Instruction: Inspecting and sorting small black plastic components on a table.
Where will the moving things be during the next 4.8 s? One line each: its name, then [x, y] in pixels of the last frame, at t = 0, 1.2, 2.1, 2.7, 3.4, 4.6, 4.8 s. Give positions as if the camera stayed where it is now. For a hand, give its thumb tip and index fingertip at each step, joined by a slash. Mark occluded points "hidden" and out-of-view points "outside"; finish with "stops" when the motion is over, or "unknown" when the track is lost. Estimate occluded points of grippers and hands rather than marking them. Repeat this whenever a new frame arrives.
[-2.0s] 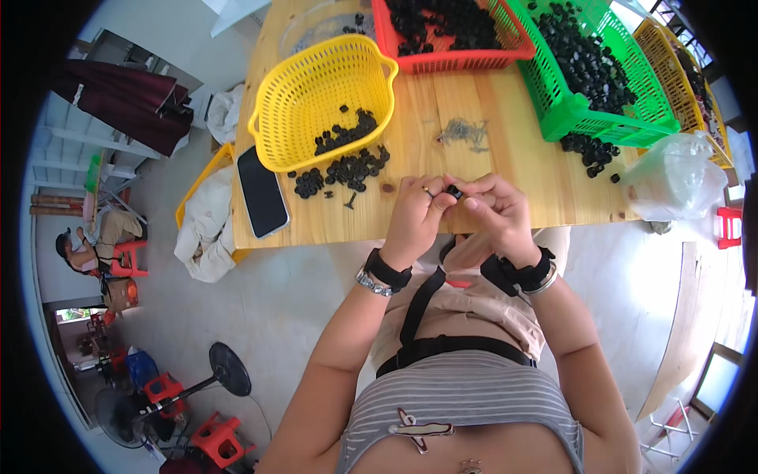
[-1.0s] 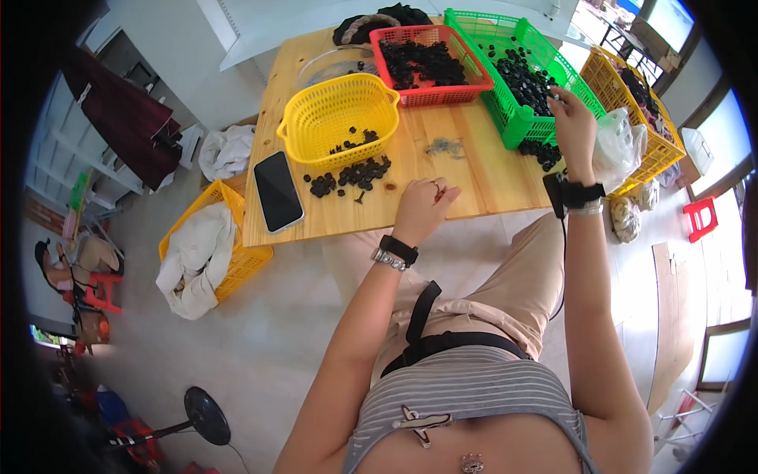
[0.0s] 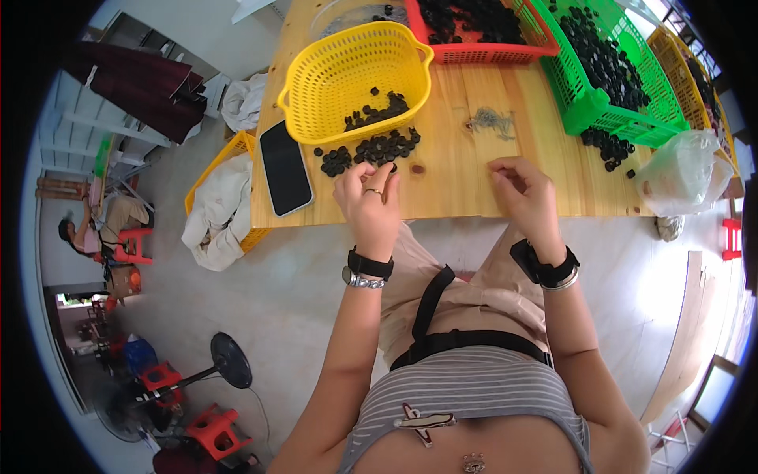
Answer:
small black plastic wheel: [393, 168] hidden [475, 169] stops
black plastic cap: hidden hidden hidden hidden hidden [595, 179] [555, 179]
thin metal pin: hidden [509, 137] [484, 161] [482, 167] hidden hidden hidden
left hand: [399, 181]/[392, 170] [437, 201]/[439, 194] [475, 180]/[472, 166] stops
right hand: [500, 178]/[498, 170] [520, 145]/[520, 140] [493, 166]/[492, 158] [487, 171]/[488, 168] [484, 181]/[482, 169] [595, 184]/[604, 181] [556, 189]/[565, 178]

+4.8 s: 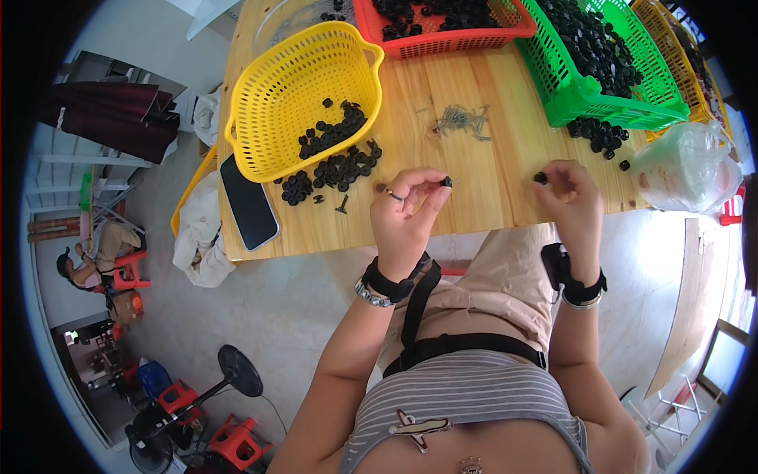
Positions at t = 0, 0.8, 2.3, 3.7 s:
black plastic cap: [540, 178] [456, 166] [450, 176] [449, 193]
left hand: [446, 195]/[440, 180] [436, 193]/[424, 174] [443, 194]/[435, 180] [457, 211]/[456, 175]
right hand: [541, 189]/[551, 175] [461, 178]/[455, 157] [458, 186]/[447, 168] [462, 202]/[449, 185]

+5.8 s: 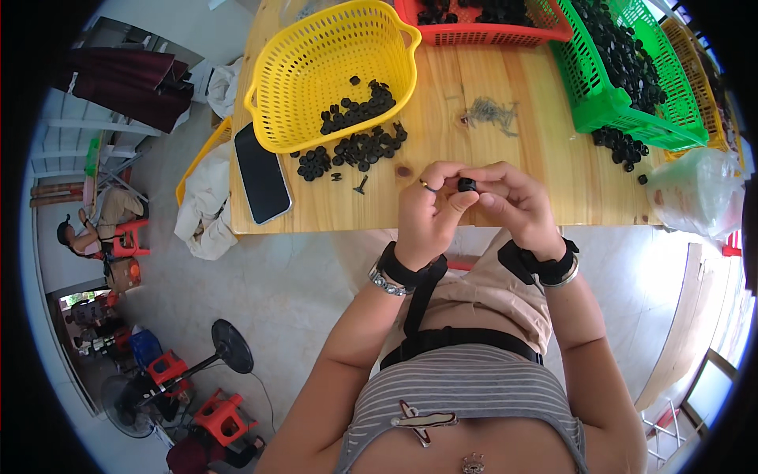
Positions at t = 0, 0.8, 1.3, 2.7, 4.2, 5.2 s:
left hand: [477, 195]/[470, 174] [489, 199]/[486, 189] [488, 196]/[487, 190] [503, 206]/[506, 173] [472, 195]/[475, 180] [417, 180]/[410, 172]
right hand: [479, 205]/[467, 177] [644, 96]/[655, 77] [525, 151]/[525, 137] [530, 140]/[524, 129] [505, 152]/[509, 147] [507, 157]/[503, 148]

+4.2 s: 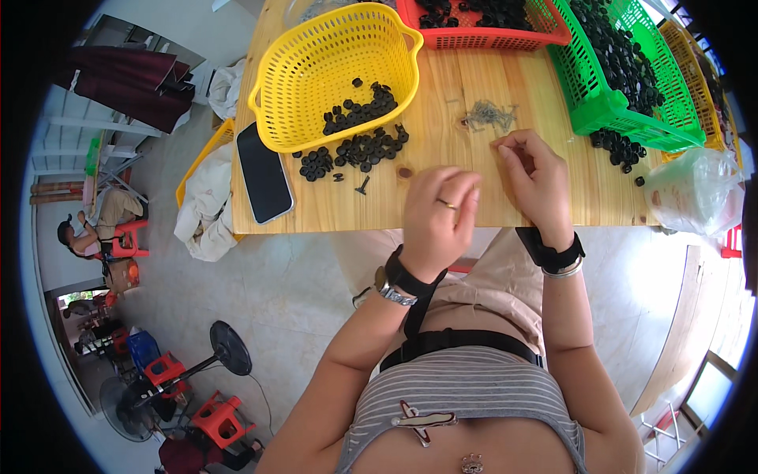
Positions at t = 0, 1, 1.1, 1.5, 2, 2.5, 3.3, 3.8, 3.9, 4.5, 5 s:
small black plastic wheel: hidden [422, 168] [431, 171] [449, 170] [470, 176] [470, 174] [472, 178] [474, 180] [476, 179] stops
thin metal pin: [494, 145] [492, 145] [493, 142] [496, 149] [492, 159] [488, 170] [479, 176] hidden hidden hidden hidden
left hand: [472, 196]/[476, 181] [418, 181]/[411, 173] [427, 183]/[419, 173] [449, 179]/[445, 168] [467, 174]/[468, 175] [473, 184]/[465, 169] [472, 189]/[468, 173] [472, 191]/[470, 176] [473, 187]/[471, 169] [476, 183]/[474, 168] [476, 187]/[477, 172]
right hand: [505, 153]/[509, 149] [507, 158]/[503, 149] [510, 157]/[504, 147] [506, 159]/[504, 149] [496, 177]/[495, 170] [493, 172]/[492, 168] [483, 181]/[489, 180] [478, 185]/[487, 179] [486, 183]/[493, 172] [615, 170]/[620, 163] [605, 169]/[607, 171]

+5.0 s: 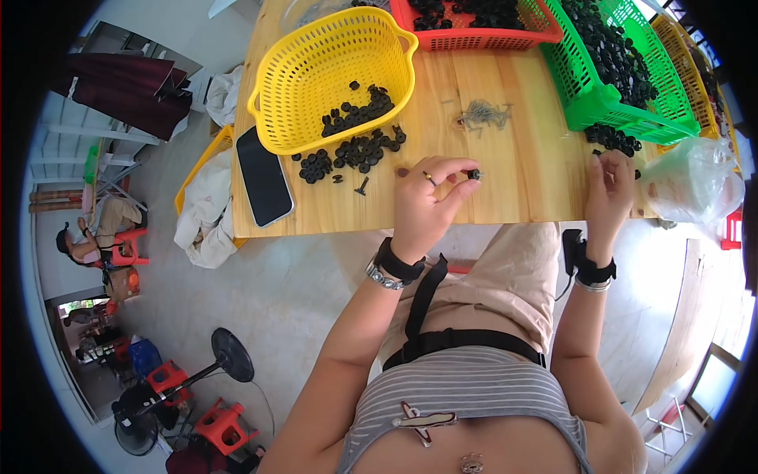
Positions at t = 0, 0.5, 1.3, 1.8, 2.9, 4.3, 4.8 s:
black plastic cap: [597, 153] [481, 170] [478, 179] [476, 181] [476, 183] [474, 181] [470, 192]
left hand: [471, 185]/[472, 170] [468, 196]/[459, 177] [477, 194]/[461, 180] [478, 196]/[461, 182] [471, 199]/[460, 191] [478, 189]/[480, 168] [485, 202]/[478, 182]
right hand: [598, 162]/[600, 164] [484, 183]/[486, 161] [483, 193]/[482, 171] [482, 194]/[480, 173] [484, 196]/[480, 178] [487, 192]/[478, 171] [489, 209]/[472, 187]

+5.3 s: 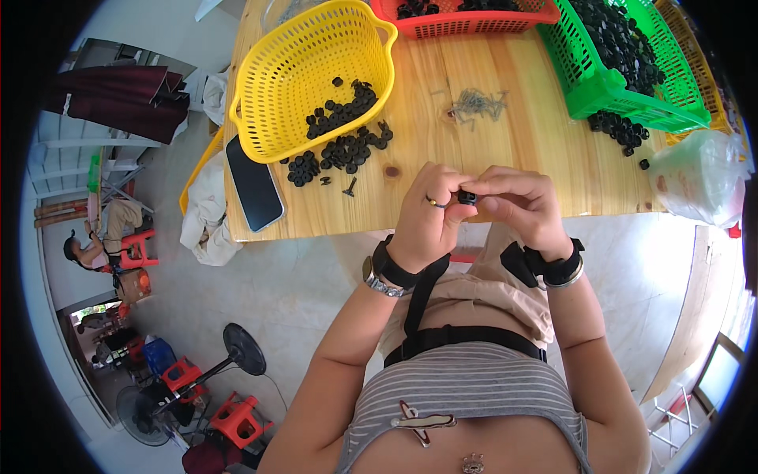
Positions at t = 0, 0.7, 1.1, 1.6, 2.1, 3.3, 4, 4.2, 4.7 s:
black plastic cap: [467, 197] [501, 174] [651, 60] hidden hidden hidden hidden hidden hidden
small black plastic wheel: hidden hidden hidden hidden hidden [361, 177] [454, 162] [453, 161] [460, 168]
thin metal pin: hidden hidden hidden hidden hidden hidden [485, 130] [486, 140] [470, 166]
left hand: [481, 206]/[470, 184] [490, 202]/[477, 165] [488, 190]/[482, 165] [437, 184]/[430, 170] [362, 182]/[343, 171] [366, 184]/[353, 177] [459, 172]/[455, 157] [457, 171]/[454, 154] [459, 178]/[452, 164]
right hand: [485, 209]/[468, 193] [506, 190]/[503, 164] [656, 78]/[664, 58] [504, 161]/[501, 143] [487, 152]/[479, 135] [494, 137]/[495, 135] [495, 139]/[493, 123] [494, 151]/[492, 140] [479, 171]/[479, 163]

